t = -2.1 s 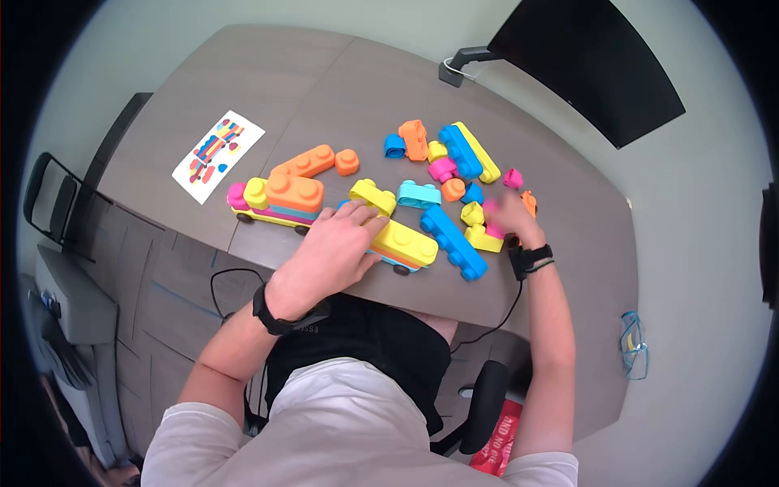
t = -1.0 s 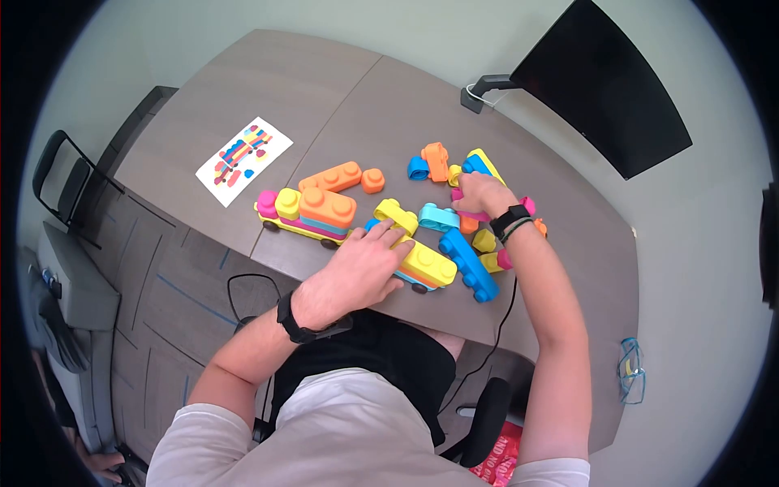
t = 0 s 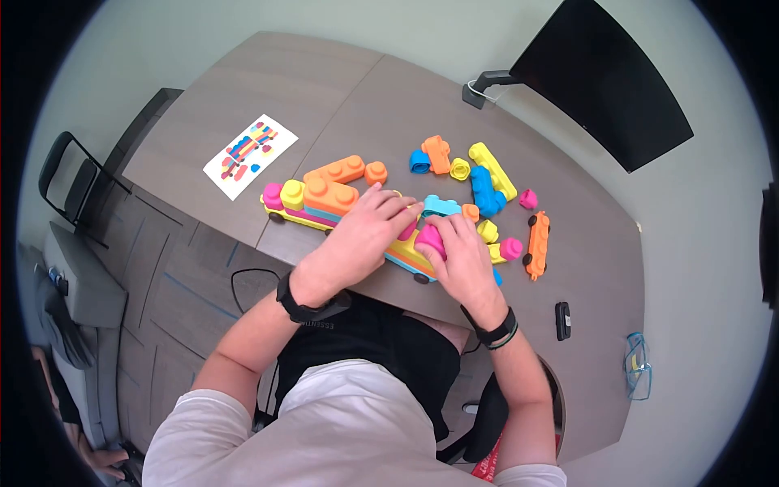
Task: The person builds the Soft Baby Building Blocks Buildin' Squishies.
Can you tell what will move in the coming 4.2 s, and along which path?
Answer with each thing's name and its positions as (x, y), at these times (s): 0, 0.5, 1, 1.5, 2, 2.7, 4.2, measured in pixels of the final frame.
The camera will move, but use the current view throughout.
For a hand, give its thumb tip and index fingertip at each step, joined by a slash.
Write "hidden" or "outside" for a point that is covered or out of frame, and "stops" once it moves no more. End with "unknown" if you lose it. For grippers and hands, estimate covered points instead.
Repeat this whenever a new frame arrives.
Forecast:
long pink block: (420, 236) (405, 234) (415, 237) (426, 239) (427, 244) (431, 246) (441, 259)
blue four-stud block: (495, 275) (495, 275) (495, 275) (495, 275) (495, 275) (495, 275) (446, 239)
striped block car with teal base: (408, 261) (408, 261) (408, 261) (408, 261) (408, 261) (408, 261) (431, 267)
left hand: (376, 233)/(420, 201) (400, 242)/(427, 209) (399, 245)/(422, 210) (386, 238)/(424, 214) (399, 248)/(422, 223) (399, 251)/(418, 226) (412, 243)/(417, 202)
right hand: (417, 247)/(429, 220) (415, 260)/(427, 224) (412, 259)/(430, 223) (416, 262)/(434, 223) (417, 266)/(434, 221) (427, 269)/(439, 230) (472, 247)/(474, 236)

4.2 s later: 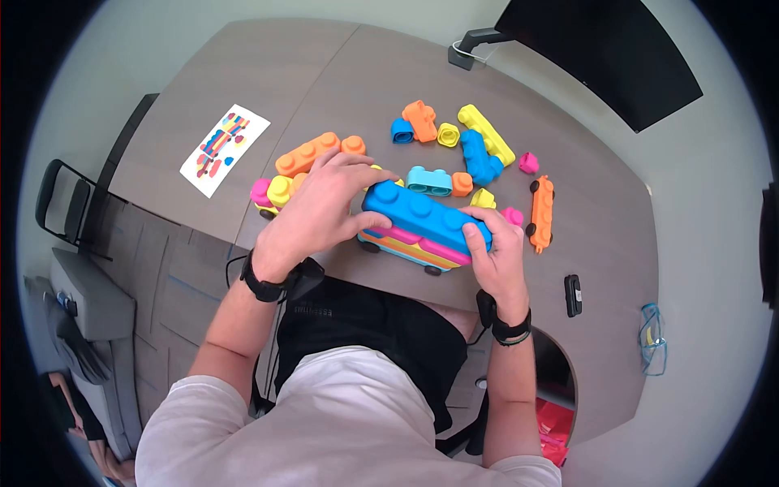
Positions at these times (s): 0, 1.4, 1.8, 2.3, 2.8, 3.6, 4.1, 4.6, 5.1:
long pink block: (417, 242) (392, 246) (392, 246) hidden hidden hidden hidden hidden hidden
blue four-stud block: (426, 217) (394, 217) (394, 217) (394, 217) (394, 217) (394, 217) (407, 213) (409, 202) (409, 202)
small orange block: (461, 184) (461, 186) (369, 182) (360, 198) (378, 205) (343, 183) (325, 172) (321, 173) (318, 171)
orange wheeled base: (542, 213) (542, 213) (542, 213) (542, 213) (542, 213) (543, 203) (512, 220) (505, 244) (459, 251)
striped block car with teal base: (408, 252) (386, 253) (387, 253) (377, 249) (386, 255) (379, 250) (402, 250) (407, 236) (406, 234)
left hand: (388, 224)/(390, 176) (356, 222)/(359, 184) (359, 221)/(360, 183) (371, 226)/(372, 177) (378, 227)/(382, 181) (362, 212)/(388, 142) (393, 233)/(420, 198) (396, 221)/(420, 184) (395, 219)/(418, 182)
right hand: (459, 224)/(461, 210) (462, 188)/(458, 175) (378, 190)/(373, 149) (374, 208)/(362, 169) (383, 216)/(381, 175) (539, 222)/(553, 210) (508, 232)/(527, 217) (524, 267)/(522, 231) (477, 274)/(477, 240)

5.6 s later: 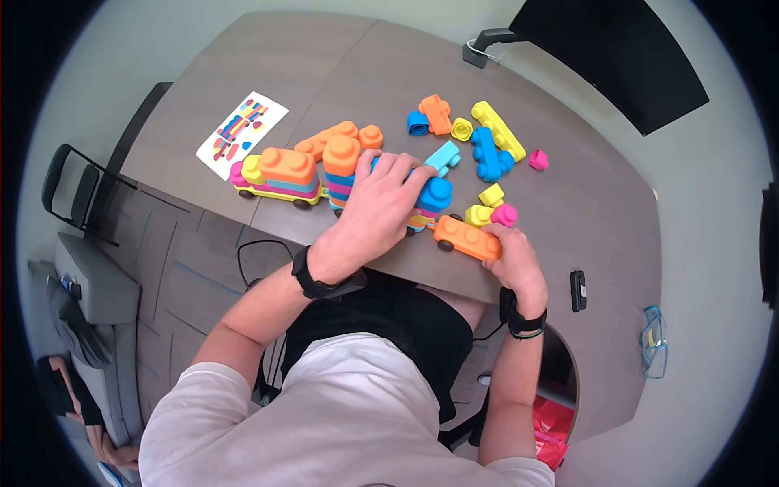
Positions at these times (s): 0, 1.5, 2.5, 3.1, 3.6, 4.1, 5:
blue four-stud block: (426, 190) (388, 180) stops
small orange block: (342, 153) (302, 143) stops
orange wheeled base: (467, 240) (441, 234) (435, 250) stops
blue three-stud block: (486, 153) (486, 153) (481, 154) (443, 231) (439, 223) (444, 234) (431, 234)
small yellow block: (492, 195) (492, 195) (492, 195) (492, 195) (492, 195) (492, 195) (492, 249)
orange two-stud block: (288, 166) (259, 158) stops
striped block car with teal base: (421, 219) (385, 212) stops
striped block car with yellow base: (275, 189) (250, 183) stops
left hand: (410, 205)/(434, 171) (375, 199)/(392, 161) (372, 200)/(388, 163) stops
right hand: (487, 260)/(487, 227) (461, 255)/(463, 224) (487, 157)/(496, 130) (461, 225)/(445, 209) (458, 209)/(459, 181) (420, 241)/(423, 202) (500, 254)/(499, 236)

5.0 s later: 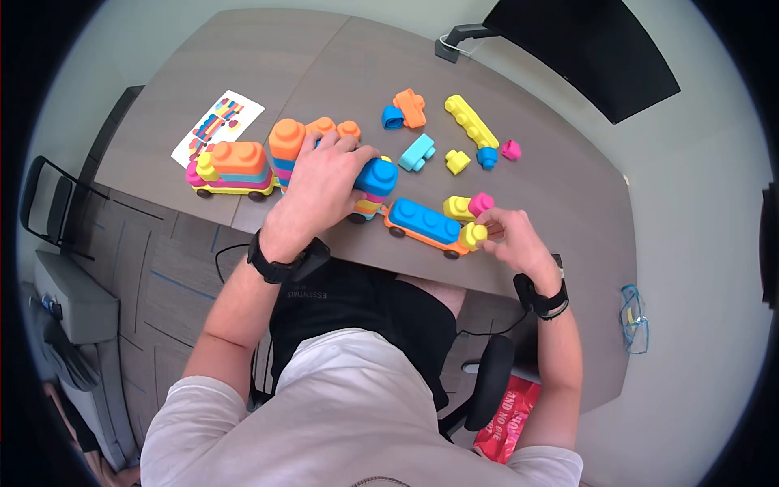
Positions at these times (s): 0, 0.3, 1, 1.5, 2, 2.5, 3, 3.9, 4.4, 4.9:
blue four-stud block: (374, 175) (374, 175) (374, 175) (371, 179) (367, 182) (366, 184) (367, 185) (364, 185) (362, 185) (330, 174)
small orange block: (287, 138) (287, 138) (287, 138) (284, 137) (281, 136) (282, 136) (282, 138) (280, 137) (279, 138) (258, 124)
small yellow block: (473, 235) (463, 238) (463, 234) stops
orange two-stud block: (410, 110) (410, 110) (410, 110) (410, 110) (416, 114) (415, 206) stops
orange three-stud block: (320, 127) (320, 127) (320, 127) (320, 127) (320, 127) (320, 127) (320, 127) (433, 115) (430, 187) (434, 177)
striped block car with teal base: (366, 206) (366, 206) (366, 206) (362, 209) (359, 210) (361, 213) (361, 212) (355, 214) (354, 215) (333, 209)
left hand: (355, 187)/(373, 154) (351, 186)/(371, 153) (354, 190)/(372, 155) (348, 191)/(364, 158) (344, 191)/(359, 159) (340, 193)/(356, 161) (344, 195)/(358, 163) (343, 195)/(357, 161) (341, 196)/(359, 160) (317, 187)/(336, 155)
right hand: (481, 240)/(480, 222) (470, 244)/(471, 226) (473, 242)/(478, 225) (445, 143)/(444, 120) (413, 112)/(413, 83) (434, 221)/(427, 192) (412, 178)/(409, 155) (452, 139)/(461, 114) (452, 200)/(448, 174) (477, 166)/(481, 153)

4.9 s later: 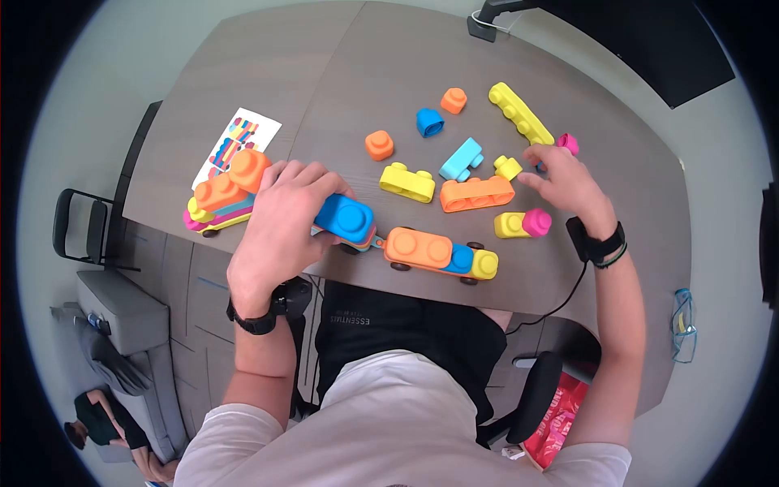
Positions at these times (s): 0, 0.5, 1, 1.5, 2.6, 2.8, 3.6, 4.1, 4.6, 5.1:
blue four-stud block: (341, 215) (392, 197) (355, 196) stops
small orange block: (250, 169) (282, 177) (289, 175) stops
small orange block: (380, 145) (380, 145) (380, 145) (371, 146) hidden hidden hidden (317, 148) (567, 305) (434, 287)
small orange block: (454, 100) (454, 100) (454, 100) (454, 100) (424, 100) (429, 94) (361, 43) (272, 138) (535, 291) (380, 262)
orange two-stud block: (219, 192) (219, 192) (245, 200) (262, 184) (269, 184) (268, 185) (266, 181) (215, 180) (412, 338) (306, 272)
striped block car with teal base: (354, 246) (389, 230) (356, 231) stops
striped block car with yellow base: (217, 218) (217, 218) (263, 229) (248, 214) (196, 225) (190, 225) (225, 227) (159, 293) stops
left hand: (330, 229)/(344, 194) (371, 217)/(377, 174) (260, 217)/(246, 167) (280, 202)/(273, 166) (284, 199)/(274, 166) (283, 197)/(274, 166) (282, 193)/(274, 160) (231, 178)/(221, 149) (405, 349)/(438, 315) (314, 286)/(339, 229)
right hand: (525, 176)/(529, 157) (530, 209)/(534, 193) (494, 204)/(497, 172) (375, 161)/(369, 135) (426, 112)/(417, 84) (431, 101)/(425, 79) (368, 55)/(355, 18) (295, 151)/(252, 105) (539, 318)/(540, 260) (389, 284)/(380, 210)

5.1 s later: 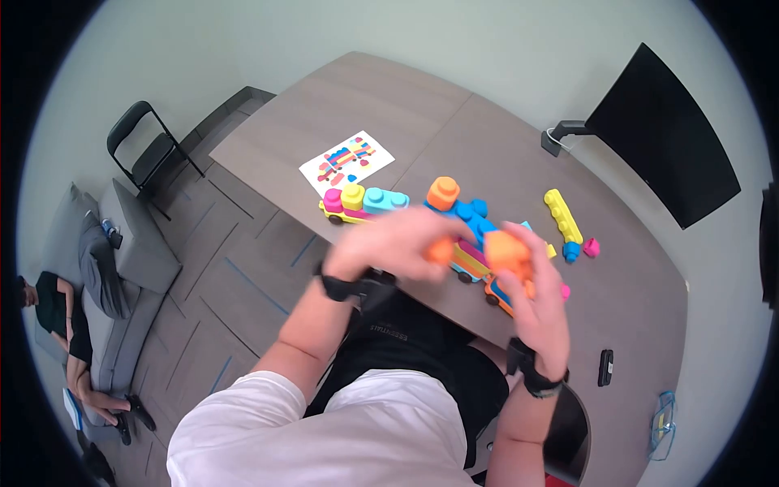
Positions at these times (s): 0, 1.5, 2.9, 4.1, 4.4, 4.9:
small orange block: (523, 278) hidden (394, 193) stops
small orange block: (504, 251) hidden (371, 188) stops
orange two-stud block: (439, 252) (344, 215) (541, 309) stops
left hand: (437, 265)/(465, 236) (354, 177)/(356, 165) (504, 325)/(524, 297) (501, 318)/(520, 291) stops
right hand: (506, 264)/(515, 222) (367, 211)/(378, 170) (531, 318)/(547, 290) (543, 247)/(546, 235) (549, 255)/(558, 243) (546, 280)/(550, 265)

